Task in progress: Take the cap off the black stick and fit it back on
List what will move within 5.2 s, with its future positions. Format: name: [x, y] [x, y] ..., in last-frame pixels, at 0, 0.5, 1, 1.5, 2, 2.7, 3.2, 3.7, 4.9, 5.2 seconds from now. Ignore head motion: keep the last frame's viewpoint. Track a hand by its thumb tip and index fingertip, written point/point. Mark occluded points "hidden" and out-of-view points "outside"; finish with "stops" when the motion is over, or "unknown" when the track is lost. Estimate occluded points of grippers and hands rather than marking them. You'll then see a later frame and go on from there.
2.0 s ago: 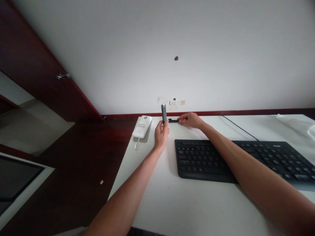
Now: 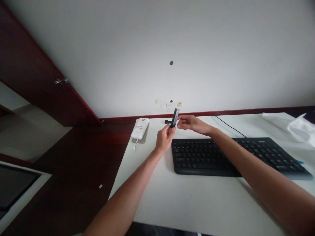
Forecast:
black stick-shaped keycap puller: [175, 119] [215, 123] [214, 126] [211, 125] [209, 129] [207, 130] [202, 131] [199, 135] [209, 129] [189, 137]
left hand: [176, 128]/[176, 131] [189, 139]/[191, 143] [193, 143]/[194, 145] [191, 140]/[194, 145] [190, 139]/[194, 145] [191, 141]/[194, 146] [187, 143]/[191, 142] [194, 148]/[191, 146] [198, 147]/[195, 127] [188, 139]/[191, 134]
right hand: [178, 125]/[174, 123] [213, 123]/[206, 124] [207, 129]/[203, 128] [207, 128]/[203, 129] [204, 133]/[201, 134] [201, 137]/[197, 136] [197, 139]/[194, 138] [197, 143]/[192, 142] [201, 137]/[195, 132] [195, 147]/[191, 143]

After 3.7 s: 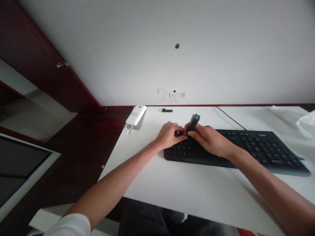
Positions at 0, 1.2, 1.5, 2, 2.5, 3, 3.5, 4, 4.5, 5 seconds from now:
black stick-shaped keycap puller: [192, 124] [204, 117] [183, 126] [162, 113] [160, 112] stops
small black keycap: hidden hidden hidden hidden hidden [187, 135] [176, 108] [175, 111] stops
left hand: [187, 137]/[184, 134] [190, 136]/[189, 115] [181, 127]/[186, 122] [167, 114]/[167, 116] [165, 113]/[166, 116] stops
right hand: [189, 132]/[185, 131] [193, 125]/[189, 120] [187, 135]/[184, 131] [186, 135]/[184, 134] [188, 131]/[186, 134] [189, 135]/[185, 134] [178, 109]/[175, 109] [177, 112]/[177, 110] stops

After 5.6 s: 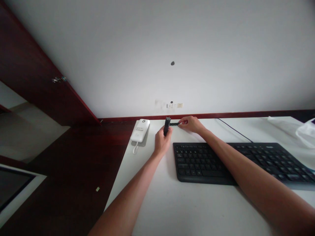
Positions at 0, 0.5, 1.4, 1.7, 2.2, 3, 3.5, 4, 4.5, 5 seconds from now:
black stick-shaped keycap puller: [166, 127] [167, 126] [206, 124] [223, 129] [225, 130] [219, 133] [218, 135] [215, 136] [214, 141] [211, 138]
left hand: [172, 127]/[173, 131] [172, 128]/[172, 131] [180, 139]/[183, 132] [192, 147]/[193, 144] [201, 155]/[201, 150] [196, 156]/[203, 151] [196, 155]/[202, 151] [194, 151]/[199, 151] [197, 154]/[204, 156] [198, 156]/[206, 155]
right hand: [180, 125]/[179, 124] [181, 125]/[180, 123] [204, 125]/[198, 125] [223, 127]/[215, 128] [218, 131]/[216, 128] [216, 136]/[212, 137] [209, 144]/[205, 144] [207, 146]/[202, 146] [207, 149]/[202, 150] [205, 147]/[201, 148]

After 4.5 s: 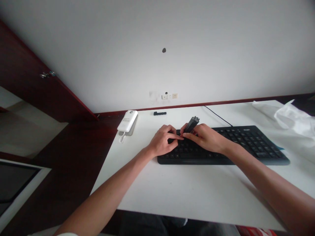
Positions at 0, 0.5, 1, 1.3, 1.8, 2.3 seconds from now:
black stick-shaped keycap puller: [190, 126] [188, 124] [194, 122] [197, 121] [201, 114] [187, 123]
left hand: [177, 140]/[184, 141] [177, 141]/[185, 140] [178, 141]/[185, 139] [178, 141]/[185, 139] [178, 139]/[184, 132] [187, 143]/[184, 121]
right hand: [184, 134]/[181, 135] [182, 132]/[180, 133] [187, 131]/[184, 134] [188, 131]/[186, 134] [192, 121]/[189, 121] [182, 129]/[179, 129]

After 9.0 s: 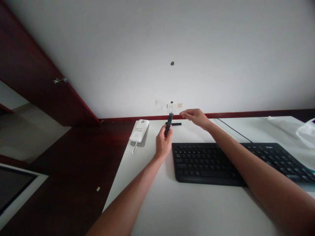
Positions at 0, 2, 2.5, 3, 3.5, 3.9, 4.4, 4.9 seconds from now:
right hand: [181, 114]/[180, 116] [172, 126]/[169, 125] [173, 128]/[169, 125] [173, 127]/[171, 124] [173, 127]/[173, 124] [174, 127]/[174, 125] [172, 126]/[172, 127] [172, 127]/[173, 127]

